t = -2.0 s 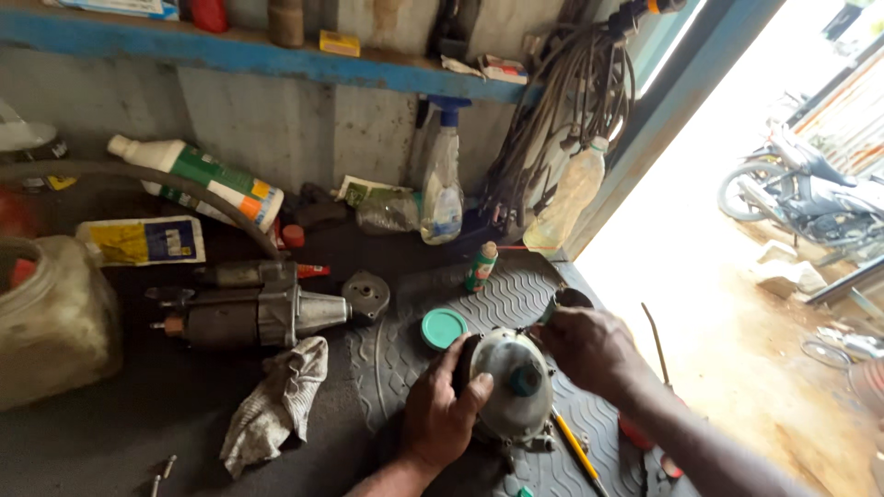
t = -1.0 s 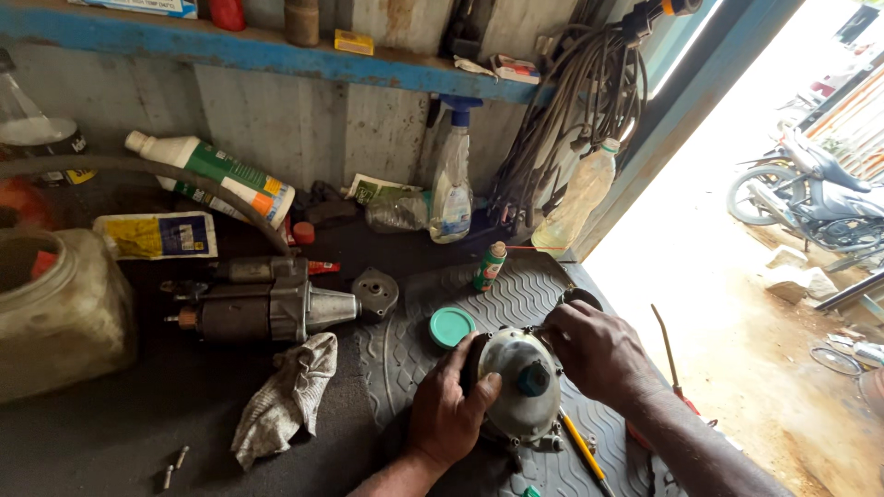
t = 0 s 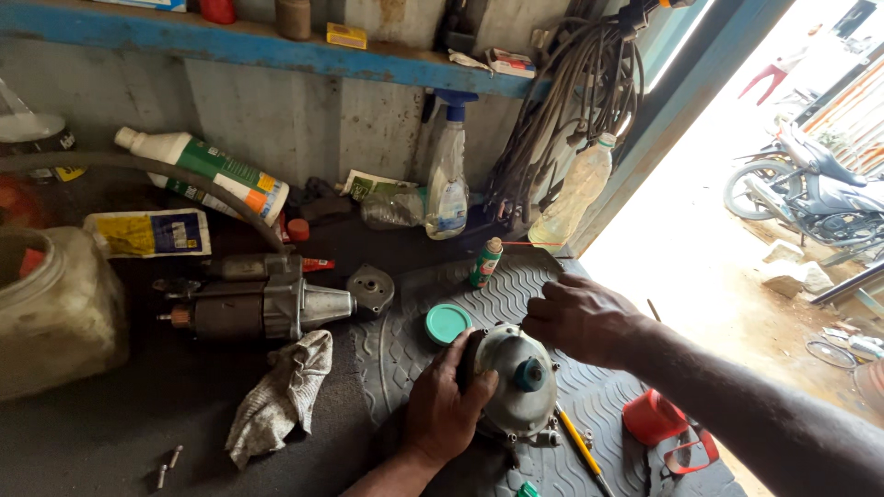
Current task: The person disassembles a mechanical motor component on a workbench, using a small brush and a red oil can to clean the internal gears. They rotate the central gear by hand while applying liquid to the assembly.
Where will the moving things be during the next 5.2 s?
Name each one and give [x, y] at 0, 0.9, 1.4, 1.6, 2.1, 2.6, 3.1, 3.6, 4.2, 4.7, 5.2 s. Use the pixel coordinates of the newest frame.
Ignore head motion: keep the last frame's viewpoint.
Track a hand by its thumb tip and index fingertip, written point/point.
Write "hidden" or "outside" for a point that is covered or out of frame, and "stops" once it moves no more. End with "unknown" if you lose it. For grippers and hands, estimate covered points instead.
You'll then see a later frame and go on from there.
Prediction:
right hand: [544, 338]/[537, 330] [532, 319]/[542, 337] [537, 313]/[545, 325] [545, 324]/[549, 323] [537, 340]/[547, 332] [543, 340]/[540, 330] [533, 329]/[550, 330] [541, 320]/[546, 324] [540, 332]/[542, 326] [545, 338]/[537, 328] [543, 328]/[544, 317]

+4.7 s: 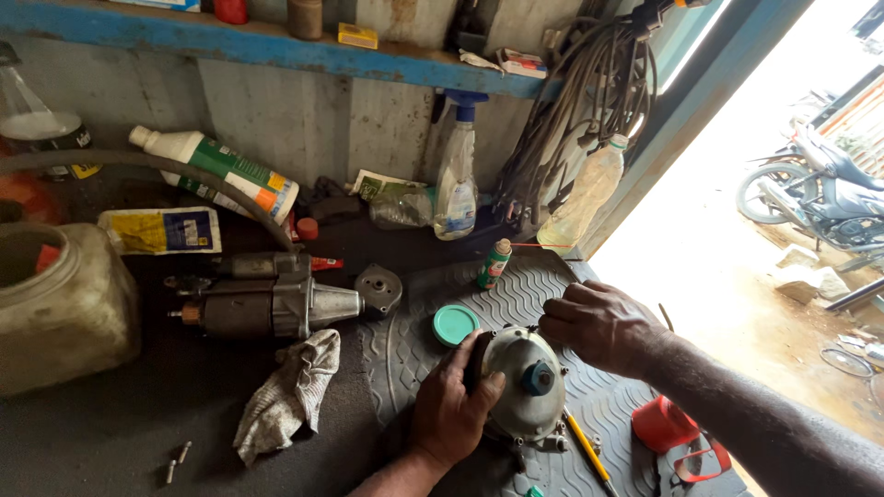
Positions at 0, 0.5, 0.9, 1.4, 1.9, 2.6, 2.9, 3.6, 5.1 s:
right hand: [555, 340]/[547, 329] [553, 330]/[554, 319] [544, 329]/[559, 333] [541, 323]/[549, 334] [552, 338]/[548, 327] [555, 341]/[546, 329] [556, 335]/[541, 327] [541, 329]/[564, 327] [548, 338]/[547, 330]

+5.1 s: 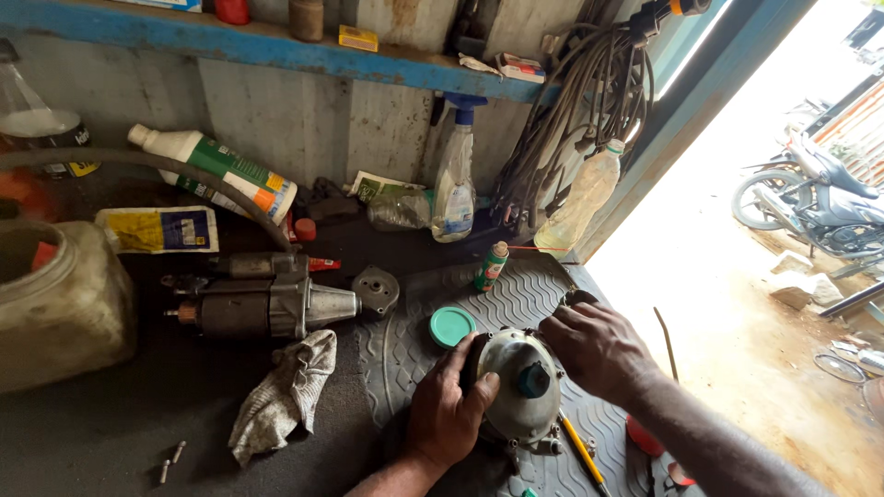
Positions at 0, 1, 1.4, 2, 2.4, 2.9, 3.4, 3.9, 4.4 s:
small metal wrench: [536, 333] [539, 330] [529, 332] [533, 331] [534, 332] [531, 331] [528, 331] [525, 331] [553, 343]
right hand: [545, 342]/[544, 333] [541, 335]/[559, 332] [533, 328]/[545, 342] [541, 340]/[545, 332] [545, 344]/[548, 335] [546, 341]/[535, 333] [543, 343]/[538, 336] [532, 337]/[538, 330] [556, 345]/[542, 333]

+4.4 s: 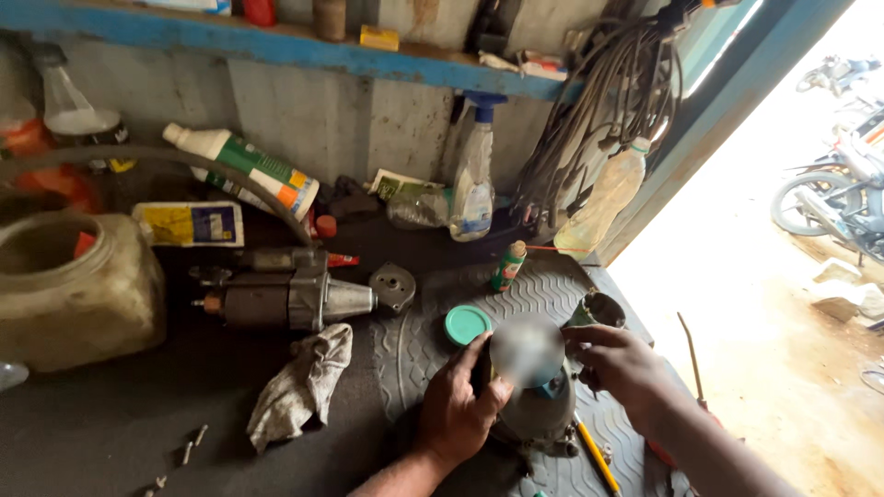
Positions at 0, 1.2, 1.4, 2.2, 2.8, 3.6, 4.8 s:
motor with domed silver housing and blue gear: [530, 385] [515, 373] [528, 379] [529, 384] [529, 381] [523, 385] [513, 387]
small metal wrench: [570, 347] [561, 351] [569, 353] [565, 353] [577, 350] [573, 360] [534, 326]
left hand: [507, 381]/[494, 335] [486, 372]/[465, 333] [520, 394]/[481, 337] [518, 398]/[483, 338] [517, 392]/[488, 335] [500, 392]/[482, 338] [496, 394]/[472, 338]
right hand: [574, 349]/[560, 336] [571, 359]/[574, 352] [579, 357]/[580, 349] [571, 353]/[570, 345] [580, 354]/[582, 345] [577, 361]/[582, 369] [546, 332]/[548, 327]

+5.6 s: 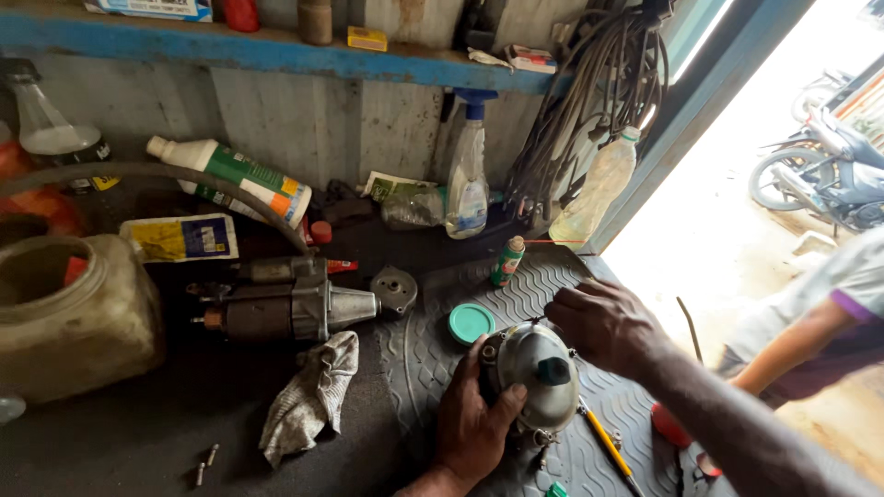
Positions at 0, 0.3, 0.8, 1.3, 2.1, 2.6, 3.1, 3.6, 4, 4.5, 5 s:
right hand: [559, 330]/[551, 316] [559, 333]/[547, 317] [554, 324]/[563, 317] [554, 309]/[558, 312] [554, 332]/[554, 319] [552, 326]/[554, 317] [545, 325]/[548, 314] [554, 317]/[557, 311] [548, 319]/[555, 323] [552, 318]/[554, 319] [547, 324]/[549, 318]

